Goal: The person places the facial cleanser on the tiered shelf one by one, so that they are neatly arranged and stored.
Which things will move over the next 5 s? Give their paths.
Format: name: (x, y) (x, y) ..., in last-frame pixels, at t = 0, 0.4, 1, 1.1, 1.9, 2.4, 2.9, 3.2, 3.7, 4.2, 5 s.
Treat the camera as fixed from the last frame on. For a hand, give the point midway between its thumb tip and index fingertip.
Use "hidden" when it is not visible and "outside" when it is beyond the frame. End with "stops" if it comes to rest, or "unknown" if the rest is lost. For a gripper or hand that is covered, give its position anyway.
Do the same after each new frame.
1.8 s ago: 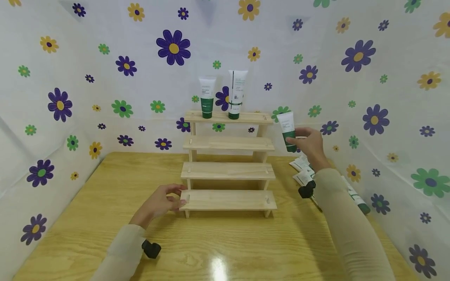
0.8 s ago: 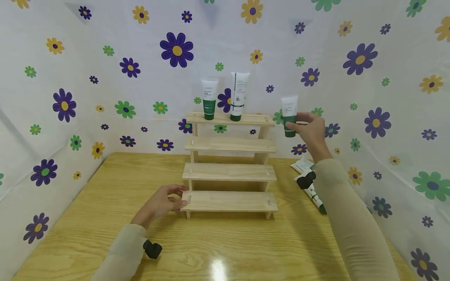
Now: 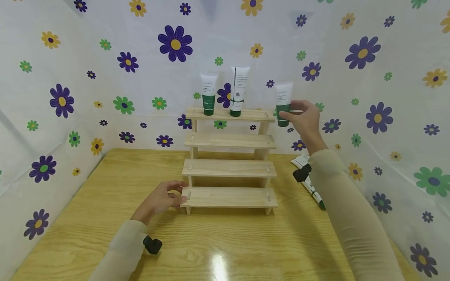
short white and green cleanser tube: (283, 105) (279, 104) (273, 100) (272, 100) (267, 97) stops
right hand: (285, 108) (280, 108) (275, 104) (273, 103) (269, 101) stops

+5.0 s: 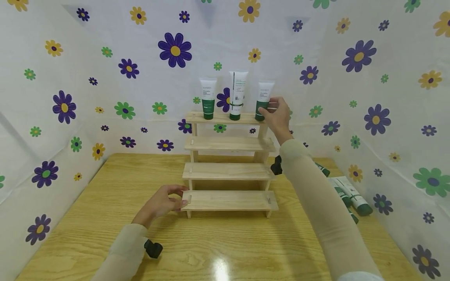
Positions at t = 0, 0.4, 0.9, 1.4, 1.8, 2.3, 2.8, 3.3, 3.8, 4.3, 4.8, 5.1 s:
tall white cleanser tube with green cap: (309, 189) (309, 189) (309, 189) (309, 189) (309, 189) (309, 189) (309, 189) (311, 191) (310, 190) (310, 190) (310, 188) (311, 179)
right hand: (265, 105) (273, 105) (292, 120) (299, 136) (306, 152) (310, 168) (314, 178) (315, 185) (313, 187) (312, 188) (312, 185) (312, 177)

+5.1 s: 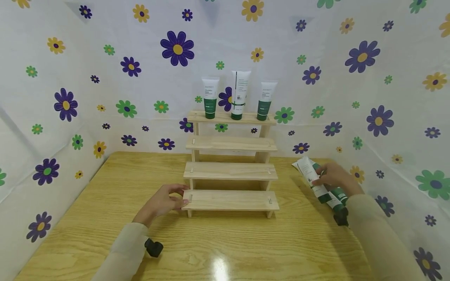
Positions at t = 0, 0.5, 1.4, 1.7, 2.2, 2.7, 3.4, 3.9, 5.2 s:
tall white cleanser tube with green cap: (314, 180) (310, 166) (302, 148) (297, 143) (293, 138) (287, 132) (274, 126) (263, 123) (239, 123)
right hand: (313, 178) (310, 164) (301, 148) (297, 143) (293, 137) (288, 131) (276, 127) (265, 123) (242, 124)

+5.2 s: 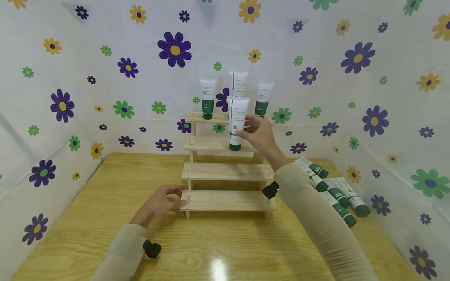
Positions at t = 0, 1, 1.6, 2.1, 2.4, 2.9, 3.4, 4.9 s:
tall white cleanser tube with green cap: (237, 123) (219, 123) (212, 123) (209, 124) stops
right hand: (239, 125) (222, 125) (215, 125) (213, 124) (212, 124) (211, 124) (218, 128) (294, 140)

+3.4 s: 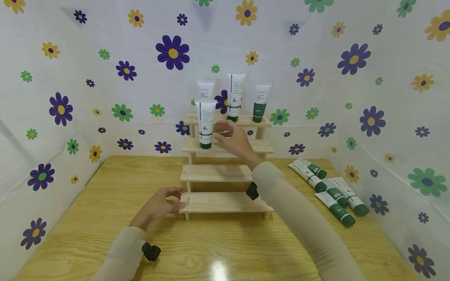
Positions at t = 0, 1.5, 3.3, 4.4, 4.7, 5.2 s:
short white and green cleanser tube: (314, 168) (314, 168) (311, 167) (312, 166) (311, 159) (308, 153)
right hand: (217, 129) (292, 141) (316, 168) (320, 170) (318, 164) (312, 157)

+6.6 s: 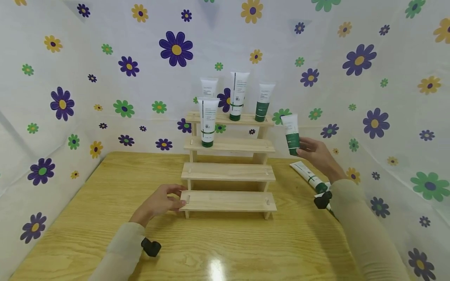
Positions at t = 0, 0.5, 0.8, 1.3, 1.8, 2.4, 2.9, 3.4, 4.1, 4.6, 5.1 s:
short white and green cleanser tube: (292, 135) (281, 132) (275, 131) (267, 132) (256, 132) (250, 129) (241, 128) (238, 128) stops
right hand: (295, 144) (284, 140) (277, 139) (265, 141) (254, 142) (249, 137) (242, 135) (238, 136) stops

